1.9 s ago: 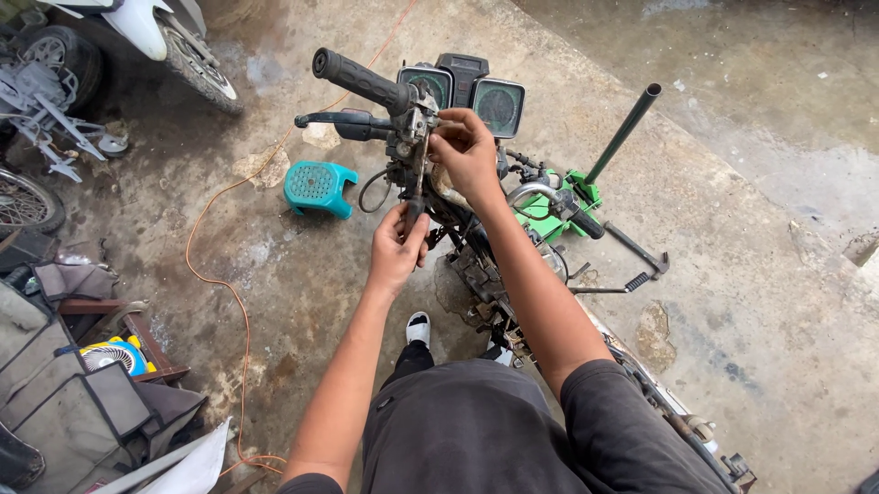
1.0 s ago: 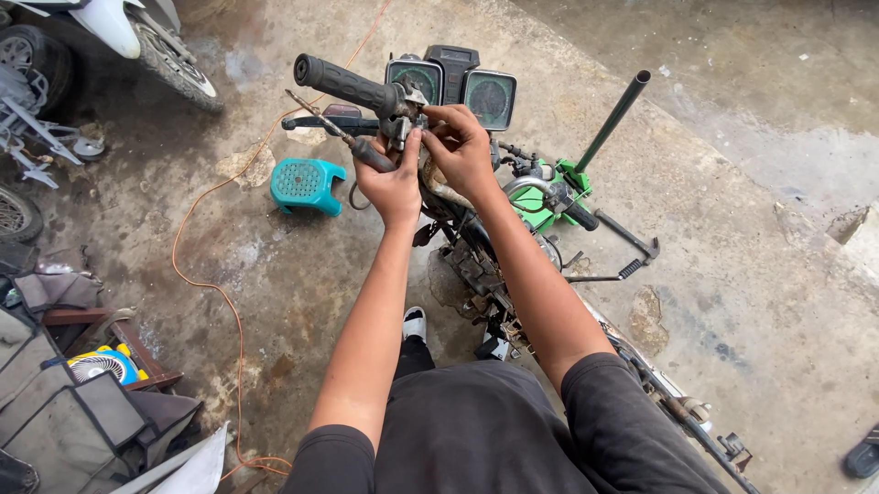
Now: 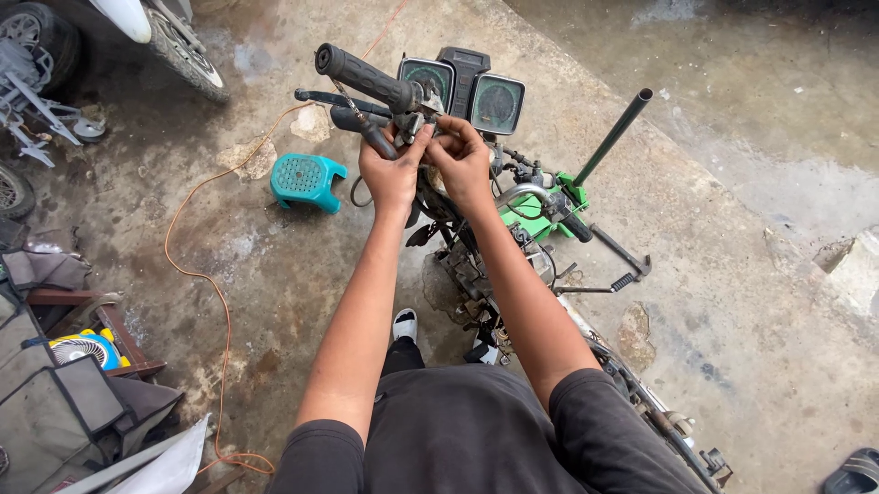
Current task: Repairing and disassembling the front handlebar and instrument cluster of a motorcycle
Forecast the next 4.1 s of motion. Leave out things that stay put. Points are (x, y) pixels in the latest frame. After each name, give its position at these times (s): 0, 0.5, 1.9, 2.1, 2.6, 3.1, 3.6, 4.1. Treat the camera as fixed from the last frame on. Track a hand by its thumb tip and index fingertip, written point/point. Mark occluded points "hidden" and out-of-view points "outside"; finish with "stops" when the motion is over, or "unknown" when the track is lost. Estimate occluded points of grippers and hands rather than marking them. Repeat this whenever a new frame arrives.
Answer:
dark-handled screwdriver: (365, 123) (351, 169) outside outside outside outside (383, 367) (489, 250)
small metal switch housing piece: (424, 129) (408, 192) outside outside hidden hidden hidden hidden
left hand: (430, 121)/(394, 134) (387, 173)/(378, 188) outside outside outside outside (372, 382)/(395, 375) (414, 191)/(386, 160)
right hand: (429, 140)/(435, 120) (411, 183)/(404, 181) outside outside outside outside/(26, 490) (377, 371)/(391, 349) (475, 248)/(485, 227)

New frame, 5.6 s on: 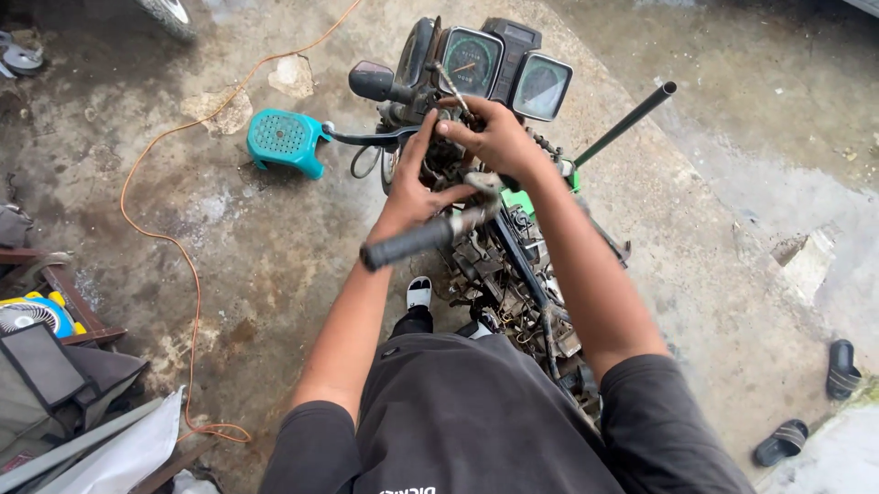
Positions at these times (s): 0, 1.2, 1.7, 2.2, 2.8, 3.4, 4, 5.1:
dark-handled screwdriver: (474, 121) (539, 260) (575, 276) (630, 210) (608, 126) (620, 155) (579, 247) (582, 158)
metal handlebar with black grips: (515, 185) (472, 214) (451, 226) (445, 205) (483, 223) (465, 210) (463, 155) (483, 162)
left hand: (474, 190)/(430, 112) (424, 312)/(408, 307) (387, 329)/(366, 325) (320, 223)/(319, 220) (447, 227)/(435, 203) (558, 171)/(543, 96) (557, 177)/(568, 103) (572, 148)/(577, 121)
right hand: (426, 135)/(433, 108) (545, 225)/(547, 231) (587, 234)/(577, 243) (631, 172)/(636, 170) (585, 76)/(608, 90) (638, 76)/(641, 105) (583, 251)/(575, 231) (580, 117)/(591, 134)

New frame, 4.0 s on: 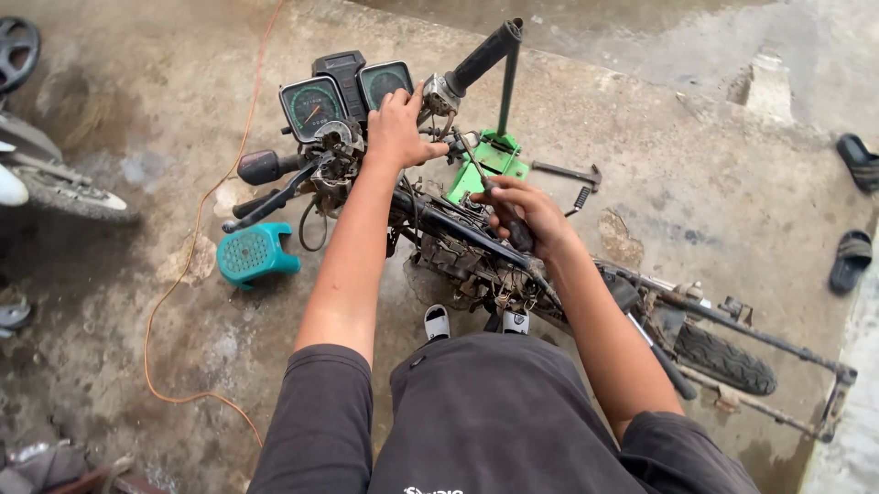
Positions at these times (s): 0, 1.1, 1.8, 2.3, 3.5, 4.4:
dark-handled screwdriver: (492, 192) (468, 118) (425, 158) (405, 137) (407, 130) (433, 132)
metal handlebar with black grips: (371, 176) (394, 168) (380, 157) (382, 157) (381, 153) (386, 181)
left hand: (450, 146)/(419, 80) (421, 115)/(415, 91) (461, 82)/(461, 76) (462, 72)/(459, 69) (456, 75)/(454, 71) (458, 80)/(452, 80)
right hand: (493, 193)/(484, 180) (442, 85)/(464, 93) (423, 143)/(436, 131) (399, 142)/(413, 129) (401, 133)/(414, 124) (428, 145)/(440, 129)

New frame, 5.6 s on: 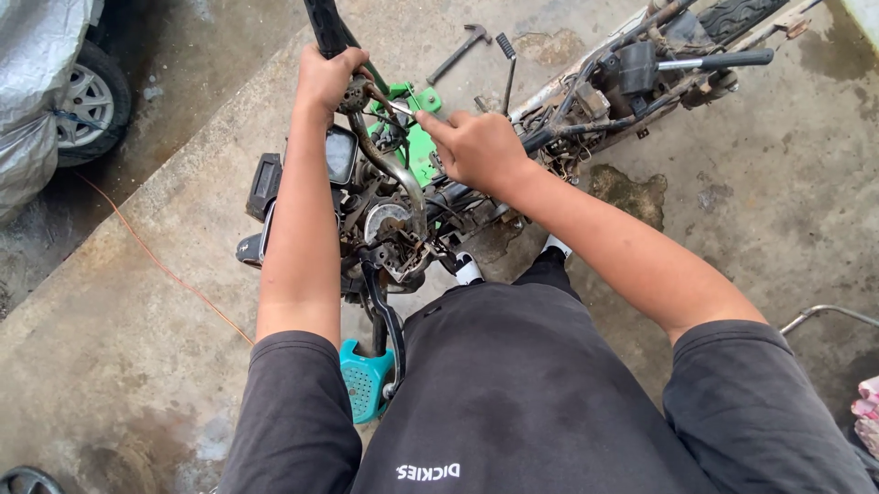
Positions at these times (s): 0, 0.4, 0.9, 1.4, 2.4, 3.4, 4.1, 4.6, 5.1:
dark-handled screwdriver: (420, 119) (457, 102) (414, 151) (411, 139) (426, 145) (437, 140) (434, 140) (437, 133) (427, 126)
metal handlebar with black grips: (418, 206) (416, 209) (423, 216) (424, 217) (426, 219) (434, 207) (440, 217) (435, 212) (429, 208)
left hand: (365, 53)/(358, 61) (366, 50)/(359, 63) (369, 44)/(355, 53) (371, 43)/(361, 61) (387, 41)/(365, 73) (385, 59)/(377, 72) (369, 59)/(369, 79) stops
right hand: (440, 138)/(414, 116) (467, 123)/(449, 102) (423, 168)/(415, 145) (416, 148)/(411, 131) (433, 152)/(431, 144) (454, 132)/(436, 122) (443, 151)/(431, 136) (446, 139)/(427, 116) (448, 146)/(426, 121)

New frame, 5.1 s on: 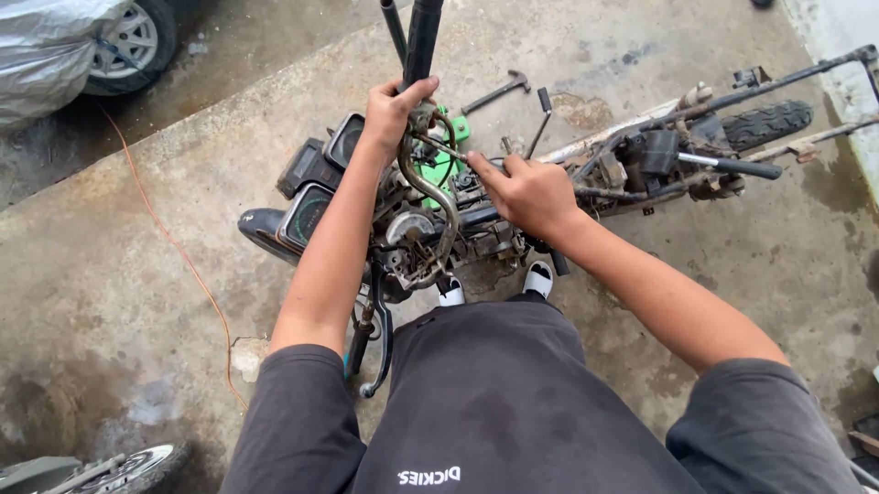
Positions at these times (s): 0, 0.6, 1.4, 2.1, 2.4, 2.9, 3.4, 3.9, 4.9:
dark-handled screwdriver: (470, 161) (476, 177) (476, 174) (474, 180) (479, 191) (495, 195) hidden hidden hidden
right hand: (483, 183)/(471, 157) (487, 197)/(494, 177) (490, 161)/(489, 174) (451, 173)/(446, 175) (439, 183)/(455, 174) (441, 157)/(447, 167) (435, 143)/(444, 151) (419, 148)/(430, 167) (426, 152)/(439, 162)

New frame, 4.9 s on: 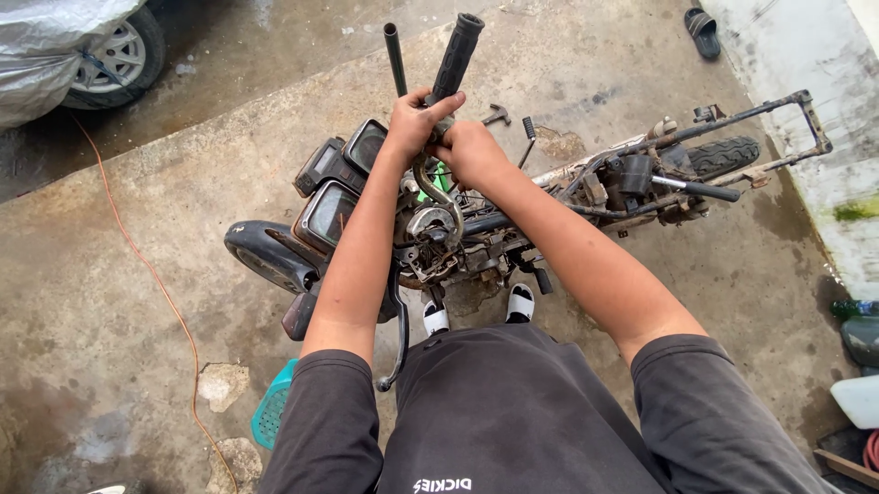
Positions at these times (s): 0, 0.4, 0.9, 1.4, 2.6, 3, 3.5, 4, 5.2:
dark-handled screwdriver: hidden hidden hidden (464, 209) (458, 212) (465, 218) (475, 217) (475, 216) (611, 254)
metal handlebar with black grips: (457, 226) (456, 226) (457, 224) (452, 218) (450, 221) (454, 223) (456, 226) (456, 228) (489, 262)
long thin screw: hidden hidden hidden (441, 139) (435, 145) (438, 149) (435, 139) (439, 142) (593, 169)
left hand: (462, 98)/(441, 111) (464, 99)/(449, 107) (464, 99)/(445, 111) (458, 95)/(446, 107) (460, 98)/(443, 111) (460, 97)/(442, 110) (457, 96)/(442, 110) (456, 96)/(441, 108) (601, 120)/(606, 107)
right hand: (438, 152)/(450, 162) (467, 156)/(460, 162) (448, 157)/(451, 165) (436, 140)/(448, 154) (429, 145)/(433, 154) (430, 152)/(432, 152) (425, 142)/(446, 161) (431, 150)/(443, 157) (594, 178)/(600, 171)

